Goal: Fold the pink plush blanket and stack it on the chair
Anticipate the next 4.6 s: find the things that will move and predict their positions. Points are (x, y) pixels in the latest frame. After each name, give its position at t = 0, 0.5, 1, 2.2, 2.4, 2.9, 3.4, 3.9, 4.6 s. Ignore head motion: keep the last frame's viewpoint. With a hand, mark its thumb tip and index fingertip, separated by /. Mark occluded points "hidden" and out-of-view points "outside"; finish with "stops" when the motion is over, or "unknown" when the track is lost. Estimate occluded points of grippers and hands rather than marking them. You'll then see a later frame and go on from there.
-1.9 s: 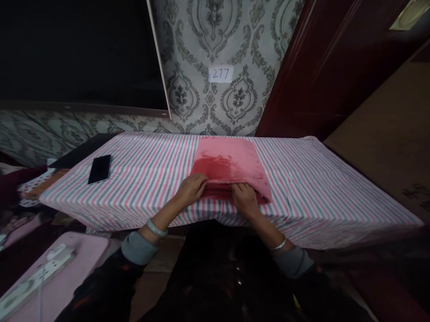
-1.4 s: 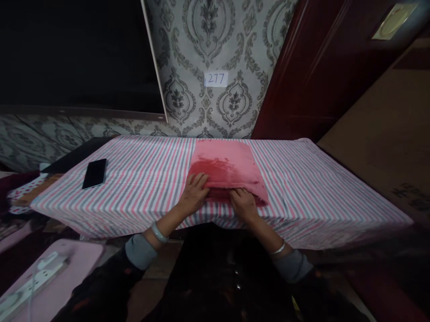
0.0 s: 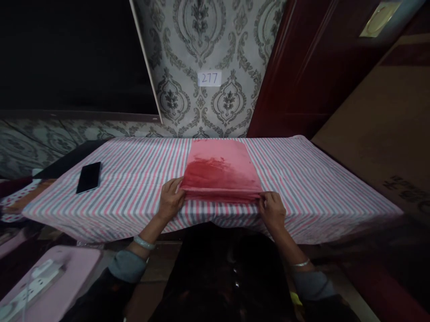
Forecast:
left hand: (185, 193)/(187, 193) (190, 192)/(192, 195) (197, 195)/(197, 197) (201, 196)/(202, 198) (205, 176)/(207, 178) (222, 140)/(219, 144) (224, 138)/(222, 139) (214, 140)/(212, 142) (196, 140)/(198, 143)
right hand: (261, 198)/(258, 196) (263, 198)/(259, 196) (260, 199)/(257, 195) (227, 203)/(223, 200) (227, 203)/(224, 203) (225, 204)/(223, 206) (225, 207)/(221, 202) (226, 205)/(222, 195) (196, 203)/(189, 202)

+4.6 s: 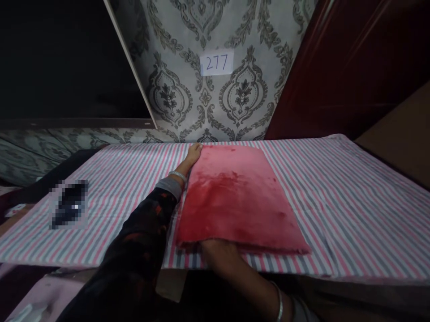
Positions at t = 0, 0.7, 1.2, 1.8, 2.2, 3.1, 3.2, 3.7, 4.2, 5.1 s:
left hand: (201, 146)/(204, 150) (209, 142)/(209, 147) (257, 146)/(247, 149) (258, 146)/(251, 147) (258, 143)/(252, 142) (222, 149)/(217, 149) (222, 148)/(218, 148) (221, 148)/(219, 147) (202, 198)/(204, 186) (205, 229)/(213, 221)
right hand: (202, 242)/(193, 240) (222, 245)/(221, 238) (267, 247)/(262, 239) (269, 242)/(264, 243) (269, 240)/(266, 242) (270, 243)/(267, 243) (270, 243)/(267, 244) (269, 243)/(266, 243) (271, 245)/(269, 238) (268, 225)/(257, 215)

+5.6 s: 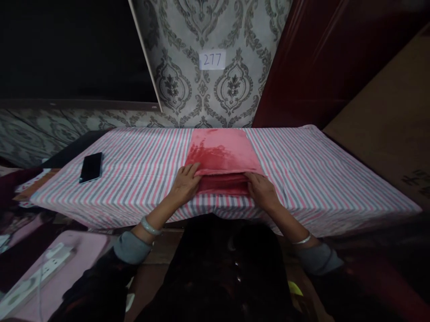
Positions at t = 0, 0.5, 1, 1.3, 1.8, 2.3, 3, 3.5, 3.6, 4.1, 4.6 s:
left hand: (197, 181)/(201, 177) (218, 199)/(226, 189) (206, 189)/(210, 185) (205, 189)/(210, 184) (208, 183)/(210, 175) (204, 183)/(206, 179) (199, 185)/(201, 183) (192, 193)/(195, 193) (192, 192)/(195, 191) (209, 180)/(209, 167) (208, 181)/(208, 167)
right hand: (250, 182)/(241, 175) (250, 178)/(244, 177) (250, 182)/(241, 176) (247, 183)/(239, 175) (243, 184)/(239, 181) (243, 186)/(236, 178) (248, 187)/(240, 183) (254, 194)/(248, 191) (258, 191)/(253, 188) (242, 185)/(240, 172) (233, 165)/(233, 152)

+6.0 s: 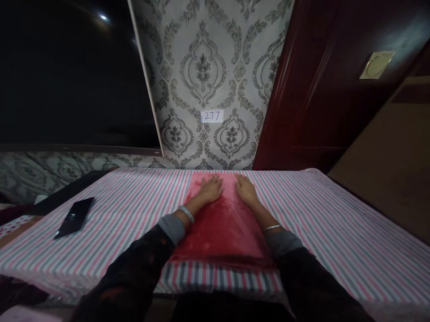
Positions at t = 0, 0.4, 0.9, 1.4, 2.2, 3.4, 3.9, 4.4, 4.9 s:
pink plush blanket: (222, 217) (222, 217) (222, 217) (222, 217) (222, 217) (224, 219) (223, 220) (251, 277) (258, 279)
left hand: (221, 188)/(222, 180) (221, 189)/(218, 181) (214, 182)/(209, 175) (212, 183)/(210, 177) (221, 220)/(220, 204) (189, 223)/(193, 221) (193, 231)/(198, 215) outside/(257, 309) (207, 227)/(207, 229)
right hand: (237, 183)/(234, 176) (230, 193)/(230, 184) (229, 183)/(229, 176) (231, 185)/(231, 178) (227, 215)/(226, 202) (274, 241)/(269, 241) (258, 239)/(253, 233) unknown

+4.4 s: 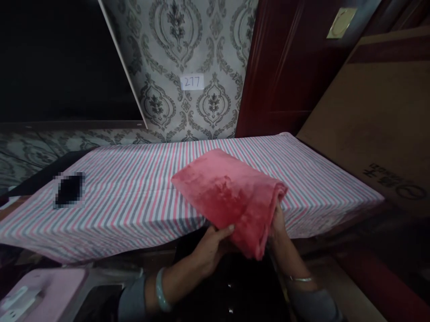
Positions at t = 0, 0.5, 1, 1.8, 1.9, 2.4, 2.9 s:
pink plush blanket: (228, 197) (234, 201) (230, 199) (199, 181) (198, 181) (202, 180) (202, 180)
left hand: (235, 224)/(233, 218) (195, 174)/(195, 178) (203, 160)/(200, 163) (168, 167)/(162, 175) (169, 169)/(162, 176) (190, 200)/(190, 185) (167, 209)/(167, 189)

